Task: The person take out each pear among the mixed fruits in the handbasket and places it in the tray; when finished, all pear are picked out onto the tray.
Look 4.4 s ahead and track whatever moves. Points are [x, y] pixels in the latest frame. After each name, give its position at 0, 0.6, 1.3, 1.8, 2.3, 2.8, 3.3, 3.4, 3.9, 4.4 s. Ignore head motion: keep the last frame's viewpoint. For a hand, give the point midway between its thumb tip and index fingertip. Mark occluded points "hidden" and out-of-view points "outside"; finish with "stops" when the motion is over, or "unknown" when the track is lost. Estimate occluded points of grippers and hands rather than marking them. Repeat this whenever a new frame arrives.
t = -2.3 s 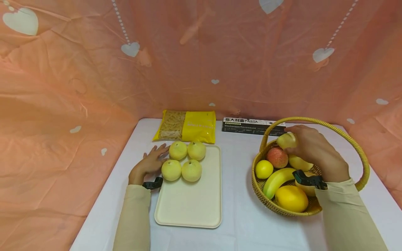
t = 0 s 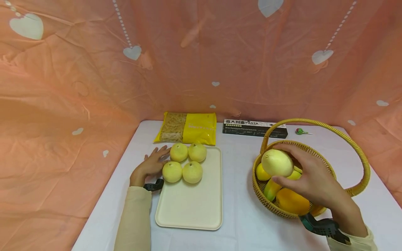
pale yellow pear: [277, 163] [241, 171] [202, 183] [183, 189] [172, 197] [169, 196] [171, 192] [171, 192] stops
right hand: [268, 164] [234, 172] [195, 184] [177, 191] [166, 197] [163, 196] [166, 193] [166, 192] [169, 189] [185, 191]

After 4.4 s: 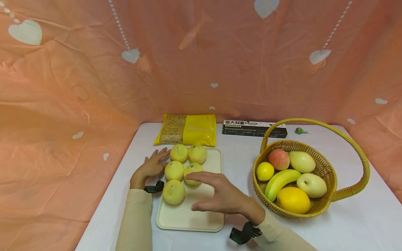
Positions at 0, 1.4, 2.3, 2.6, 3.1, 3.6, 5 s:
pale yellow oval pear: [312, 186] [310, 185] [307, 181] [304, 170] [291, 167] [257, 171] [198, 191]
right hand: [186, 193] [296, 180] [300, 178] [297, 170] [282, 167] [249, 171] [192, 191]

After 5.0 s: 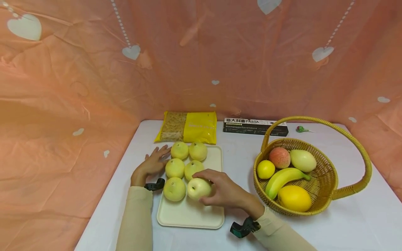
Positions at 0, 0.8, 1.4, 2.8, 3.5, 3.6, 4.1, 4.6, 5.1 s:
pale yellow oval pear: [200, 189] [198, 190] [195, 203] stops
pale yellow-green pear: [303, 160] [303, 160] [303, 160] [302, 160] [300, 158] [300, 159] [301, 160] [299, 156] [282, 166]
right hand: [193, 189] [191, 190] [215, 182] [289, 149] [298, 158] [299, 159] [298, 160] [295, 154] [273, 165]

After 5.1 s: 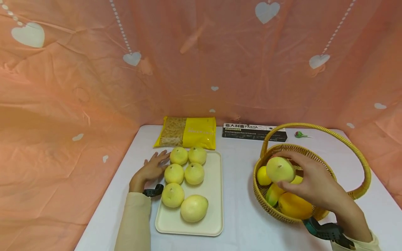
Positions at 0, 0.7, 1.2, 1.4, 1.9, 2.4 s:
pale yellow oval pear: [194, 208] [194, 208] [194, 208] [194, 208] [195, 193] [196, 193]
pale yellow-green pear: [281, 171] [225, 204] [198, 232] [190, 234] [190, 221] [181, 219]
right hand: [272, 170] [222, 206] [194, 230] [186, 232] [184, 223] [175, 225]

